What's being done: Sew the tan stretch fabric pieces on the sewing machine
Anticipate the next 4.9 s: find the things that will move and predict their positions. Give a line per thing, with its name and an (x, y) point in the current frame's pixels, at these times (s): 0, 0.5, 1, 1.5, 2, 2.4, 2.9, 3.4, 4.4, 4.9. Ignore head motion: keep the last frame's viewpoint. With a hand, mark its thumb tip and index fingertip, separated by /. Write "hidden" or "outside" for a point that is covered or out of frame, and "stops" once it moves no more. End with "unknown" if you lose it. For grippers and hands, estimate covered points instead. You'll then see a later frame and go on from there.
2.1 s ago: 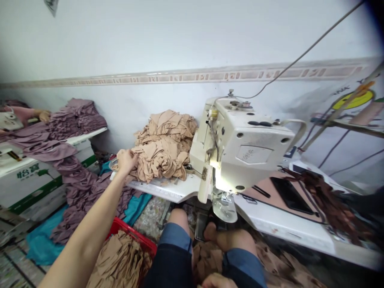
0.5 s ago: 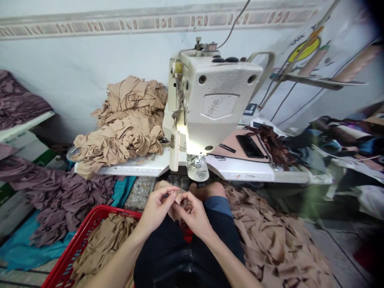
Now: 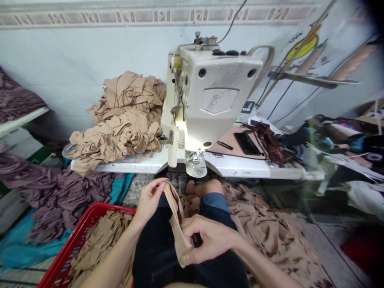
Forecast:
tan stretch fabric piece: (178, 226) (197, 226) (194, 215) (197, 210) (197, 205) (194, 194) (195, 185) (195, 183) (193, 200) (197, 232)
left hand: (166, 183)/(168, 180) (200, 220)/(202, 208) (193, 206)/(193, 203) (188, 195)/(191, 196) (185, 191)/(192, 193) (186, 175)/(188, 184) (190, 161)/(184, 164) (192, 157)/(185, 159) (186, 207)/(178, 213) (197, 219)/(191, 225)
right hand: (186, 262)/(201, 256) (189, 218)/(200, 228) (202, 202)/(208, 210) (208, 194)/(208, 202) (210, 188)/(210, 196) (209, 173)/(209, 180) (212, 163)/(213, 170) (212, 161)/(212, 167) (193, 196)/(195, 212) (199, 221)/(207, 230)

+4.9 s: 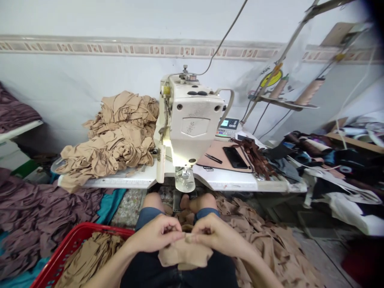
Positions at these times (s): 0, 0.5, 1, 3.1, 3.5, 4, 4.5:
tan stretch fabric piece: (185, 252) (181, 230) (184, 215) (235, 250) hidden hidden hidden
tan stretch fabric piece: hidden hidden hidden (115, 160) (143, 207) (159, 248) (180, 246)
left hand: (186, 237)/(180, 244) (174, 209)/(181, 209) (177, 188)/(176, 196) (119, 153)/(113, 158) (153, 202)/(151, 204) (163, 240)/(156, 242) (170, 235)/(164, 239)
right hand: (187, 239)/(195, 249) (194, 208)/(197, 220) (198, 185)/(201, 195) (230, 228)/(230, 231) (190, 218)/(190, 227) (191, 238)/(195, 237) (201, 233)/(206, 242)

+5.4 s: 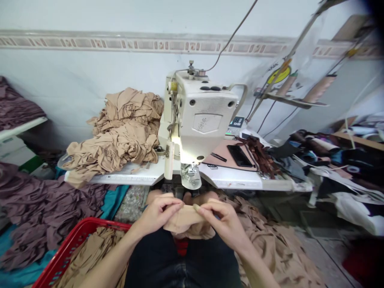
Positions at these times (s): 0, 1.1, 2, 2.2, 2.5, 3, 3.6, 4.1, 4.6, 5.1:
tan stretch fabric piece: (188, 222) (195, 192) (181, 195) (187, 207) (194, 237) (191, 234) (189, 218) (194, 199) (192, 201) (196, 208)
left hand: (180, 205)/(184, 208) (189, 169)/(182, 168) (172, 188)/(171, 192) (181, 203)/(178, 210) (190, 224)/(190, 217) (187, 218)/(187, 221) (181, 193)/(184, 198) (186, 173)/(180, 174) (176, 173)/(176, 177) (135, 162)/(137, 161)
right hand: (198, 207)/(198, 217) (206, 172)/(206, 179) (174, 205)/(175, 202) (191, 204)/(186, 210) (192, 239)/(206, 248) (199, 217)/(200, 227) (204, 194)/(202, 203) (206, 176)/(205, 182) (214, 195)/(216, 210) (216, 217)/(218, 228)

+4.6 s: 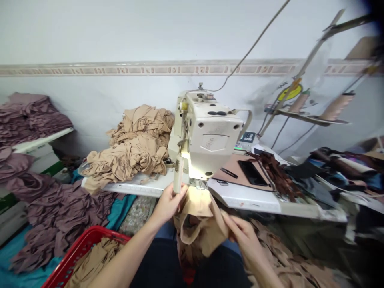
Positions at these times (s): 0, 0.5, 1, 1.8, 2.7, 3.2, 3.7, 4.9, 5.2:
tan stretch fabric piece: (200, 218) (204, 226) hidden hidden hidden hidden hidden hidden hidden
tan stretch fabric piece: hidden (141, 166) (168, 210) (193, 262) (197, 239) (194, 221) (197, 234) (195, 209) (184, 207)
left hand: (185, 187)/(185, 190) (145, 172)/(147, 171) (168, 198)/(167, 204) (197, 255)/(197, 259) (188, 218)/(193, 222) (191, 197)/(189, 204) (191, 212)/(194, 214) (182, 197)/(179, 202) (172, 189)/(169, 191)
right hand: (224, 214)/(226, 230) (226, 238)/(228, 253) unknown

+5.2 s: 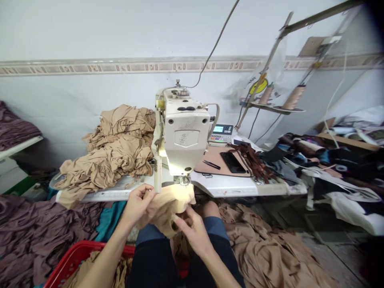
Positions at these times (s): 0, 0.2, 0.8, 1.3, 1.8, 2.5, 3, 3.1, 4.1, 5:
tan stretch fabric piece: (170, 207) (174, 204) (193, 277) (186, 241) (185, 237) (188, 226) (189, 211) (189, 208) (180, 211) (183, 215)
left hand: (157, 191)/(155, 194) (161, 194)/(160, 199) (191, 270)/(185, 259) (178, 226)/(184, 222) (173, 215)/(179, 207) (175, 202)/(177, 211) (177, 186)/(171, 188) (179, 184)/(172, 185) (170, 187)/(168, 192) (160, 196)/(161, 199)
right hand: (176, 216)/(174, 213) (175, 208)/(173, 213) (186, 273)/(209, 267) (192, 220)/(195, 232) (192, 212)/(194, 224) (194, 199)/(196, 209) (197, 185)/(199, 196) (198, 184)/(199, 193) (199, 193)/(194, 205) (199, 201)/(197, 202)

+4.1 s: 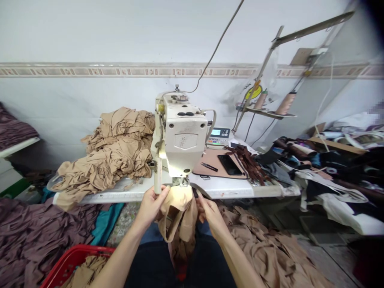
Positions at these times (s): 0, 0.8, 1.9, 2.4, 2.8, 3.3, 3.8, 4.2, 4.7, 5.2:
tan stretch fabric piece: hidden hidden hidden hidden hidden (121, 177) (179, 268) (179, 258) (187, 253) (189, 244)
left hand: (169, 188)/(167, 193) (159, 197)/(160, 200) (140, 194)/(142, 197) (116, 178)/(122, 173) (122, 185)/(119, 183) (126, 177)/(124, 181) (183, 248)/(175, 250) (169, 241)/(172, 240) (180, 242)/(183, 245) (180, 232)/(180, 228)

